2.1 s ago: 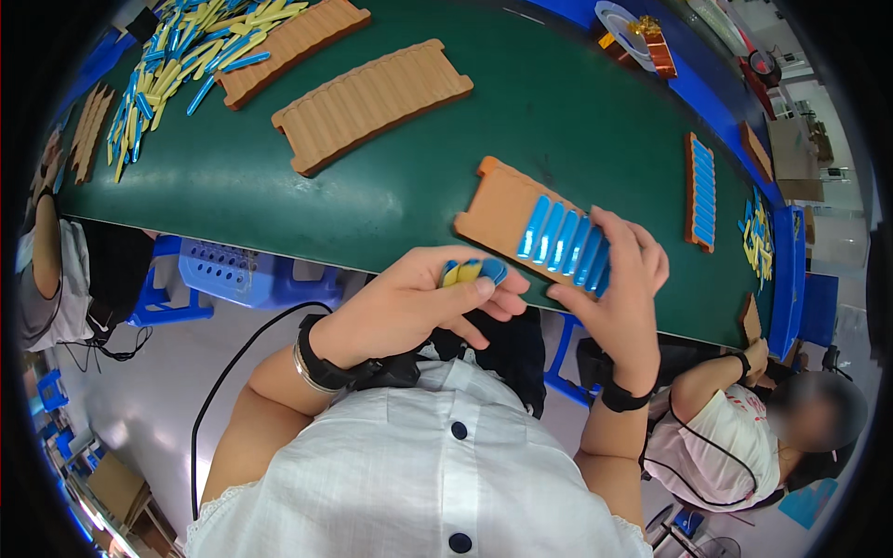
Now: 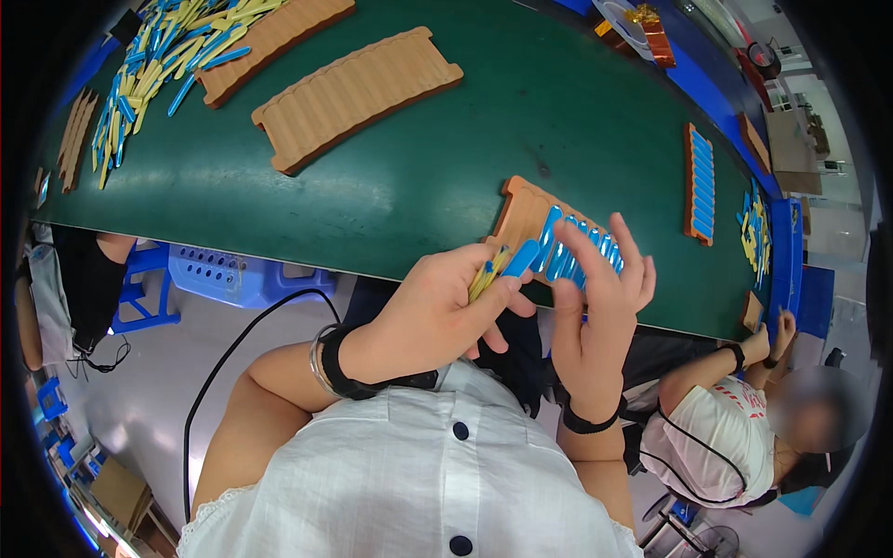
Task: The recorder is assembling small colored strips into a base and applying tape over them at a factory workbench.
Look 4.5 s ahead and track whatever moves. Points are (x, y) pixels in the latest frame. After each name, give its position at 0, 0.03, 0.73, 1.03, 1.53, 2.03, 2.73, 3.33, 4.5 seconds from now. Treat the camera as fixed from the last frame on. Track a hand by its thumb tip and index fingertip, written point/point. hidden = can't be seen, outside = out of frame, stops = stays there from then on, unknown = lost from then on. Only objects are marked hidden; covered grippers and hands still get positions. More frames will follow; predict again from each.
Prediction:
bunch of blue and yellow strips: (490, 272) (491, 273) (481, 260) (485, 280) (488, 294) (481, 282) (472, 247) (476, 250) (447, 244)
blue and yellow strip: (520, 261) (523, 261) (518, 253) (528, 274) (541, 304) (538, 309) (546, 233) (532, 228) (543, 229)
left hand: (516, 278)/(517, 267) (517, 278)/(518, 267) (510, 273)/(511, 281) (510, 286)/(522, 290) (516, 310)/(511, 328) (510, 288)/(500, 326) (496, 254)/(504, 245) (501, 268)/(497, 259) (479, 263)/(479, 275)
right hand: (561, 276)/(559, 237) (558, 278)/(556, 239) (509, 314)/(505, 307) (505, 323)/(500, 323) (540, 334)/(551, 320) (551, 320)/(560, 300) (556, 194)/(564, 165) (551, 300)/(534, 239) (580, 243)/(593, 236)

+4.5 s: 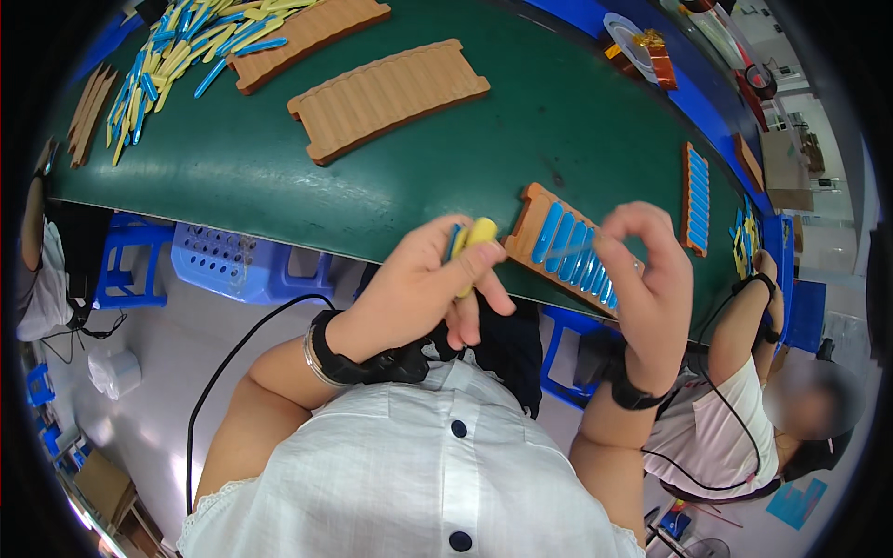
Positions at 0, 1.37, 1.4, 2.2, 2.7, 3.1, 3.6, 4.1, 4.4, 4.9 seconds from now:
orange grooved tray with blue strips: (573, 251) (573, 251) (573, 251) (573, 251) (573, 251) (578, 252) (576, 248) (573, 256) (567, 254) (607, 245)
bunch of blue and yellow strips: (470, 241) (447, 232) (446, 232) (440, 226) (441, 227) (437, 223) (436, 223) (431, 219) (431, 218) (394, 135)
blue and yellow strip: (547, 233) (547, 233) (547, 233) (547, 233) (547, 233) (548, 238) (544, 237) (537, 240) (534, 239) (583, 236)
blue and yellow strip: (572, 250) (533, 222) (533, 222) (533, 222) (533, 222) (532, 222) (530, 223) (526, 226) (520, 226) (569, 227)
blue and yellow strip: hidden (524, 230) (523, 232) (545, 220) (545, 230) (552, 230) (545, 232) (542, 236) (535, 234) (585, 234)
left hand: (501, 259)/(497, 272) (468, 230)/(470, 244) (467, 230)/(468, 244) (463, 224)/(464, 234) (463, 225)/(465, 234) (460, 218)/(464, 231) (459, 220)/(461, 230) (450, 212)/(458, 223) (449, 211)/(458, 220) (420, 126)/(424, 160)
right hand: (593, 243)/(604, 237) (520, 291)/(531, 252) (521, 293)/(530, 255) (512, 295)/(547, 244) (497, 312)/(540, 252) (565, 302)/(629, 225) (532, 317)/(571, 250) (570, 324)/(625, 239) (571, 314)/(588, 284) (620, 300)/(669, 236)

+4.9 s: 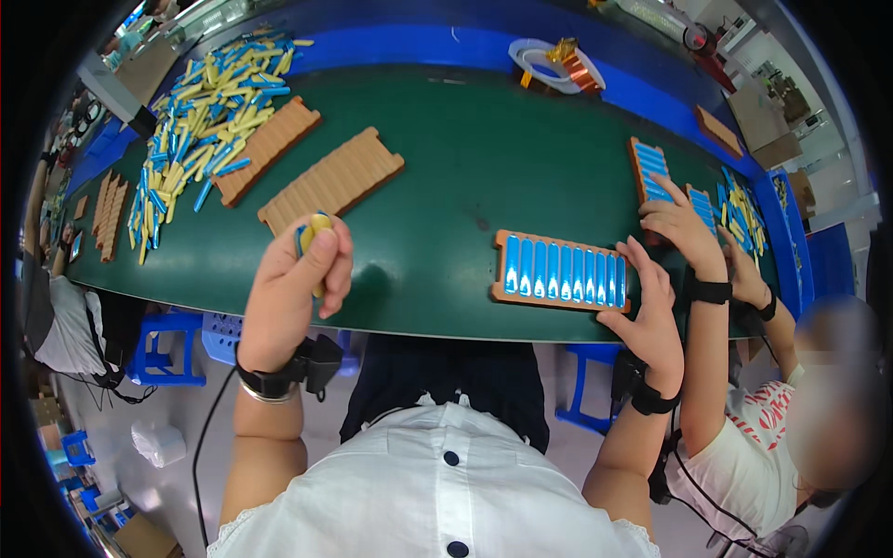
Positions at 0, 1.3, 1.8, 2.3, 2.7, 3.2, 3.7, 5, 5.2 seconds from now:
orange grooved tray with blue strips: (562, 272) (563, 270) (528, 260) stops
blue and yellow strip: (540, 269) (536, 265) (504, 258) (504, 258) hidden hidden hidden hidden hidden
blue and yellow strip: (512, 265) (511, 262) (475, 258) (475, 258) hidden hidden hidden hidden hidden
blue and yellow strip: (526, 268) (523, 264) (490, 258) (490, 258) hidden hidden hidden hidden hidden
amber tape roll with crumpled end: (580, 71) (580, 71) (580, 71) (587, 51) (529, 67) outside (326, 38) stops
flat tape roll with white paper rim: (543, 64) (543, 64) (543, 64) (543, 64) (535, 65) outside (333, 46) (348, 44) (348, 44)
left hand: (328, 222)/(344, 244) (286, 77)/(240, 52) (389, 136)/(384, 87) (331, 228)/(332, 177) (316, 246)/(321, 210) (224, 260)/(227, 263) (216, 265)/(221, 273) (195, 285)/(202, 297) (194, 287)/(202, 299)
right hand: (598, 322)/(631, 243) (590, 312)/(634, 249) (598, 185)/(602, 127) (593, 76)/(596, 50) (532, 94)/(530, 87) (417, 20)/(421, 11) (330, 48)/(329, 19) outside outside

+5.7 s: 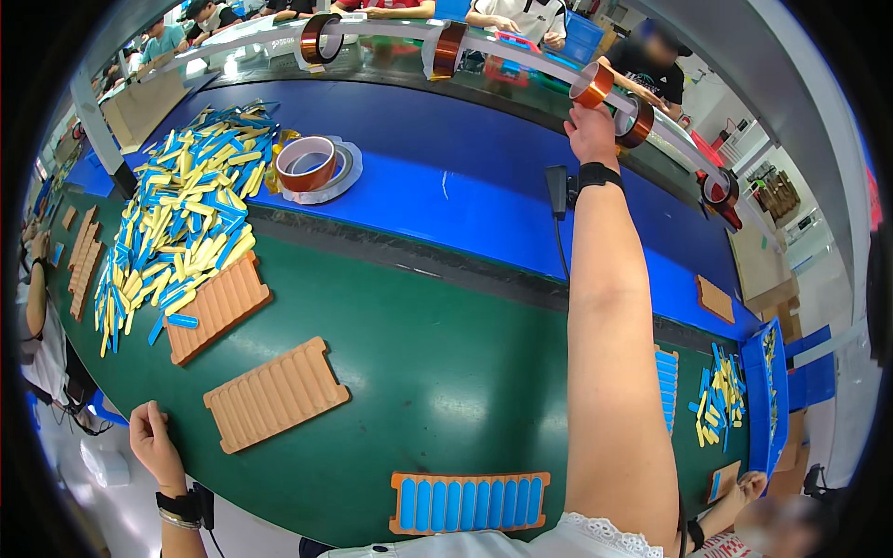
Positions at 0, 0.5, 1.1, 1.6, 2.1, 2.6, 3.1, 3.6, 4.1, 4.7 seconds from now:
amber tape roll: (592, 85) (566, 80) (547, 72) (560, 72) (573, 87) (584, 82) (586, 94) hidden hidden hidden
length of translucent amber tape: hidden hidden hidden (574, 114) (575, 130) (585, 121) (587, 204) (558, 424) (476, 542) (501, 524)
left hand: (149, 404)/(157, 414) (148, 406)/(157, 415) (147, 407)/(156, 414) (150, 401)/(157, 405) (130, 363)/(124, 345) (561, 148)/(582, 140) (569, 188)/(567, 189) (492, 542)/(498, 537) outside outside
right hand: (572, 103)/(579, 94) (567, 102)/(578, 95) (556, 84)/(556, 91) (582, 126)/(580, 130) (578, 148)/(572, 145) (581, 142)/(574, 143) (582, 165)/(577, 176) (550, 507)/(538, 519) outside outside

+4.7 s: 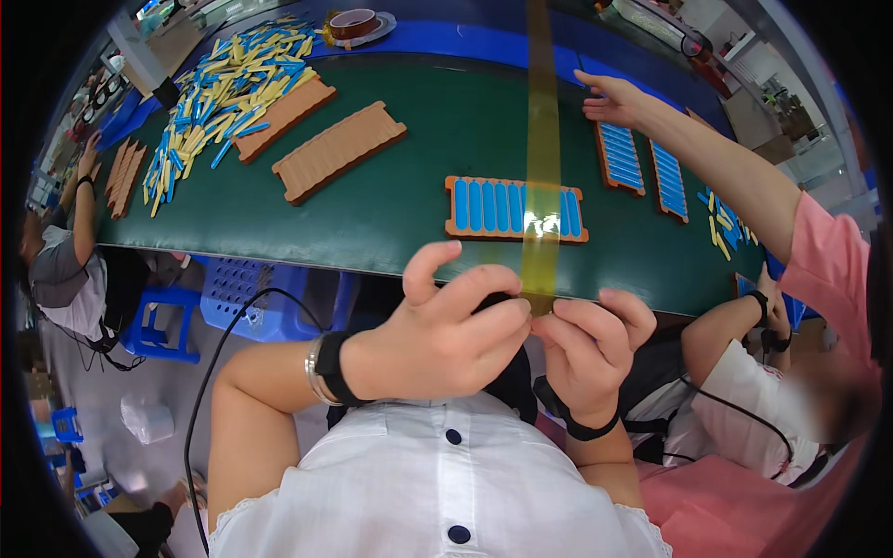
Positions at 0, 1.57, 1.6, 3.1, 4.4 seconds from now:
orange grooved tray with blue strips: (515, 209) (471, 217) (470, 215) (466, 225) (466, 217)
length of translucent amber tape: (541, 160) (575, 144) (576, 144) (516, 195) (499, 177)
left hand: (501, 341)/(510, 321) (462, 176)/(534, 180) (464, 174)/(533, 169) (422, 274)/(489, 153) (505, 58)/(500, 64)
right hand: (543, 326)/(541, 322) (586, 329)/(600, 330) (586, 330)/(600, 330) (492, 331)/(491, 322) (493, 307)/(491, 294)

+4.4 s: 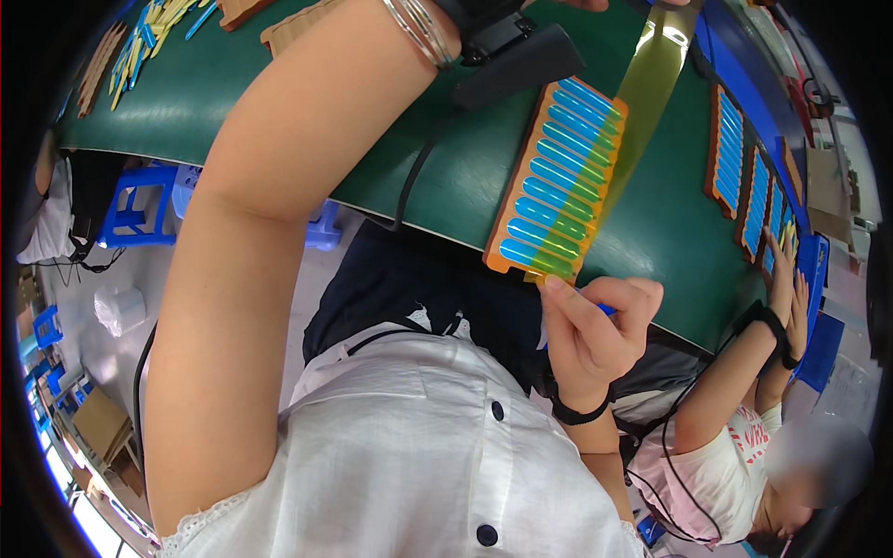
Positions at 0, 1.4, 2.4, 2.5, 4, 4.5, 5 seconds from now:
length of translucent amber tape: (624, 139) (622, 144) (638, 86) (638, 86) (639, 138) (623, 144) (629, 95)
left hand: outside (691, 1)/(676, 6) (716, 8)/(708, 24) (714, 8)/(706, 24) outside/(690, 9) (694, 11)/(692, 24) (698, 26)/(693, 37)
right hand: (541, 291)/(551, 285) (533, 294)/(540, 281) (600, 184)/(627, 165) (601, 183)/(624, 166) (563, 298)/(584, 289) (562, 300)/(578, 299) (546, 300)/(554, 295)

